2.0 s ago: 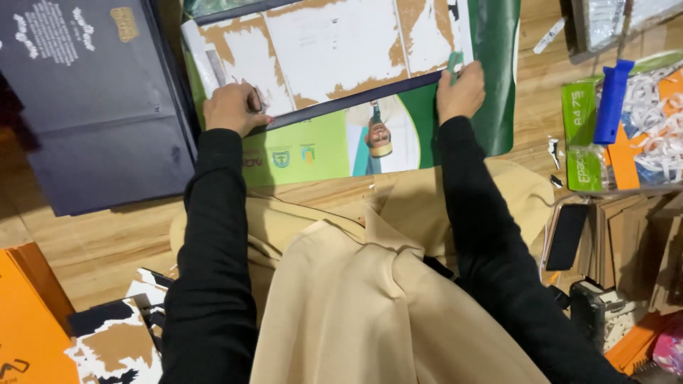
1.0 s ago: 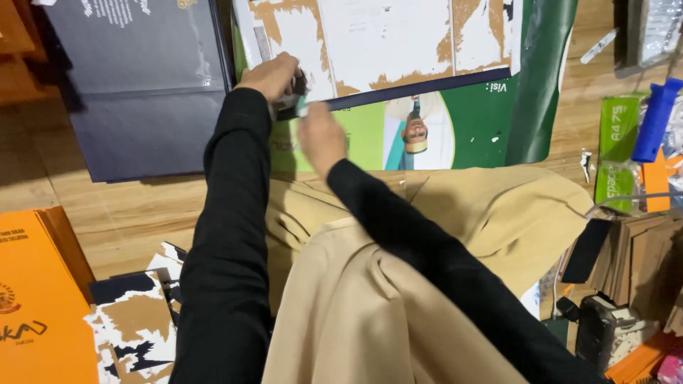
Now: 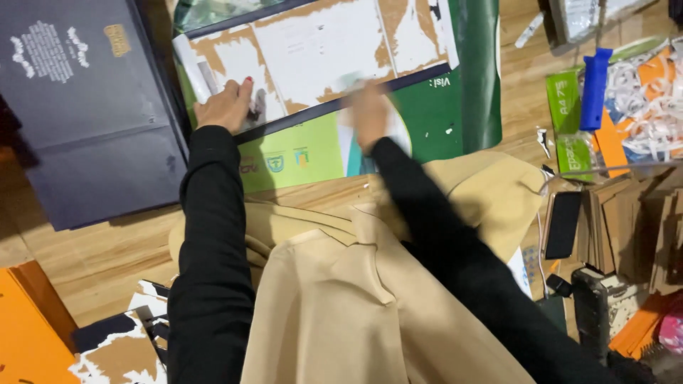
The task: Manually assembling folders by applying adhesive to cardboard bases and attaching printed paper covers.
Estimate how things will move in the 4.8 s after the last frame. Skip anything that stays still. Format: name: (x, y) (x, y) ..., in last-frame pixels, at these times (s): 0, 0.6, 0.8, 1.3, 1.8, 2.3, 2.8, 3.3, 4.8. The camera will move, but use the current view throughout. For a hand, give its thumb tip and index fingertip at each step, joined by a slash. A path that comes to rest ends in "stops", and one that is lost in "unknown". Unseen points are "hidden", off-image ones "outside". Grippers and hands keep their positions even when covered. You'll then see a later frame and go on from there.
navy folder with torn white and brown cardboard lining: (320, 55) (322, 39) (332, 35) (349, 51) (349, 4) (327, 30) (320, 32) (318, 30) (321, 37)
small green plastic scraper: (352, 84) (478, 55) (496, 56) (486, 70) (486, 70) (486, 70) (486, 70) (486, 70) (419, 110)
left hand: (248, 81)/(240, 96) (263, 89)/(239, 84) (271, 54)/(253, 23) (286, 69)/(278, 48) (295, 52)/(291, 42) (362, 146)/(363, 105) (354, 129)/(350, 119) (347, 124)/(382, 89) (357, 104)/(381, 93)
right hand: (358, 98)/(363, 92) (464, 65)/(483, 60) (490, 56)/(527, 52) (448, 64)/(446, 69) (427, 64)/(394, 78) (417, 71)/(395, 83) (398, 95)/(391, 95) (391, 117)/(392, 101) (412, 125)/(416, 98)

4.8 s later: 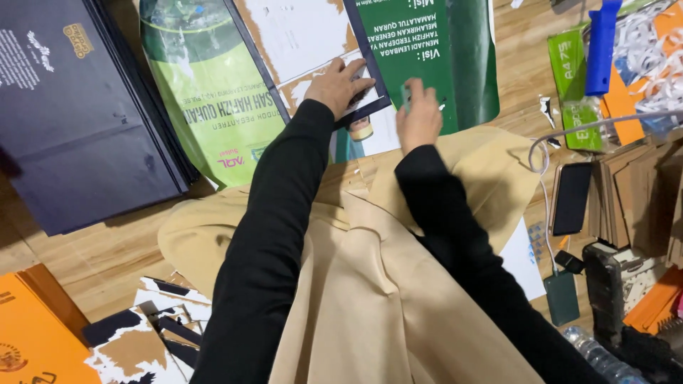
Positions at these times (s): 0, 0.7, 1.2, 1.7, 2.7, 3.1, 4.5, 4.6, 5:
navy folder with torn white and brown cardboard lining: (296, 23) (300, 27) (303, 31) (300, 27) (292, 56) stops
small green plastic scraper: (407, 98) (343, 125) (343, 133) (337, 128) (326, 118) (300, 145) (435, 100) stops
left hand: (344, 93)/(369, 78) (319, 127)/(354, 74) (314, 122)/(347, 68) (308, 96)/(342, 64) (266, 136)/(267, 108) (263, 135)/(264, 105) (272, 221)/(279, 212) (298, 216)/(292, 187) (366, 249)/(361, 226)
right hand: (403, 113)/(404, 83) (341, 138)/(346, 109) (327, 157)/(325, 129) (330, 153)/(328, 129) (330, 132)/(324, 112) (302, 159)/(296, 135) (349, 223)/(337, 221) (342, 250)/(321, 214) (402, 321)/(402, 222)

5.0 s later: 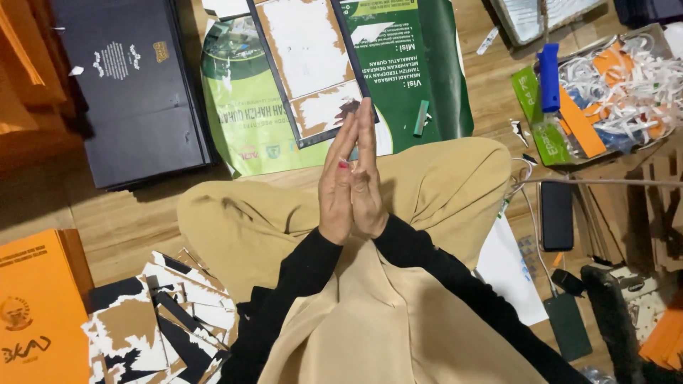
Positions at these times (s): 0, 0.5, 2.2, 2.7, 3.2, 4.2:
navy folder with torn white and brown cardboard lining: (305, 43) (305, 43) outside (300, 26) (300, 52) (309, 70)
small green plastic scraper: (422, 117) (422, 117) (422, 117) (422, 117) (422, 117) (361, 112)
left hand: (347, 166)/(344, 149) (349, 167)/(350, 156) outside (309, 25)/outside (328, 142)/(327, 113) (329, 137)/(322, 123)
right hand: (360, 165)/(363, 106) (346, 164)/(380, 104) (400, 18)/outside (354, 72)/(353, 62) (359, 91)/(357, 84) (364, 129)/(367, 115)

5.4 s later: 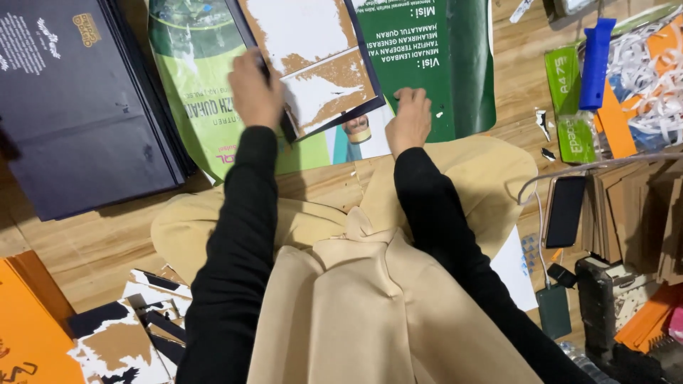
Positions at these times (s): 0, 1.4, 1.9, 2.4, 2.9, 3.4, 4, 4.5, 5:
navy folder with torn white and brown cardboard lining: (299, 23) (244, 85) (254, 95) (251, 94) (253, 97) stops
small green plastic scraper: hidden (438, 105) (438, 105) (418, 100) outside outside (377, 51) (402, 105) (386, 15)
left hand: (274, 80)/(261, 55) (325, 135)/(314, 138) (351, 95)/(398, 42) (371, 93)/(375, 43) (371, 89)/(370, 51) (369, 92)/(368, 55) (370, 92)/(368, 49) (368, 88)/(370, 48) (369, 84)/(364, 47)
right hand: (405, 115)/(399, 96) (369, 91)/(388, 65) (379, 108)/(383, 79) (421, 113)/(420, 99) (365, 19)/(367, 1) (364, 33)/(366, 18) (379, 84)/(381, 71) (403, 123)/(405, 108) (382, 42)/(388, 29)

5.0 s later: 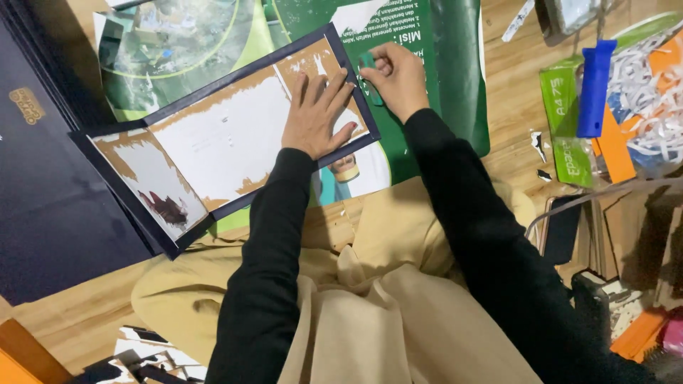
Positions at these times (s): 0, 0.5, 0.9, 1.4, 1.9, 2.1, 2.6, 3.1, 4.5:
navy folder with torn white and brown cardboard lining: (224, 139) (230, 136) (231, 133) (233, 127) (235, 128) (233, 121) (267, 121) (270, 185) outside
small green plastic scraper: (368, 66) (352, 80) (340, 51) (370, 110) (396, 128) (405, 138) hidden hidden hidden
left hand: (354, 122)/(347, 80) (362, 128)/(346, 75) (364, 128)/(338, 65) (344, 103)/(334, 58) (323, 160)/(295, 126) (243, 199)/(209, 209) (229, 194)/(228, 195) (233, 322)/(164, 274) (61, 303)/(79, 283)
right hand: (367, 74)/(373, 61) (352, 90)/(356, 77) (347, 58)/(349, 46) (370, 124)/(378, 109) (389, 143)/(394, 128) (402, 141)/(409, 119) (374, 168)/(384, 123) (384, 216)/(381, 209) unknown

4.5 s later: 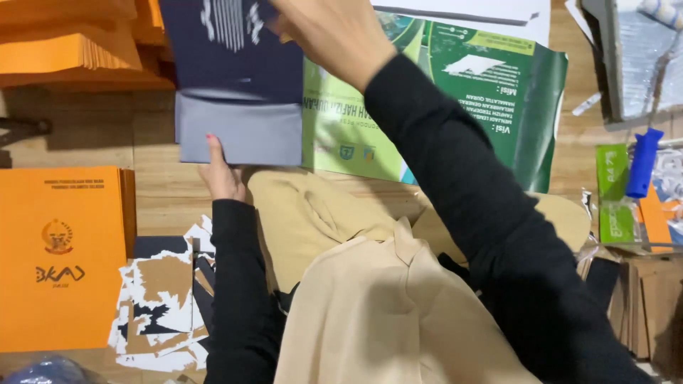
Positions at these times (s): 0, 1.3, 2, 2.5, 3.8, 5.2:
left hand: (208, 126)/(207, 136) (211, 130)/(172, 138) (164, 108)/(168, 103) (176, 112)/(174, 109) (283, 130)/(255, 91) (278, 129)/(259, 91)

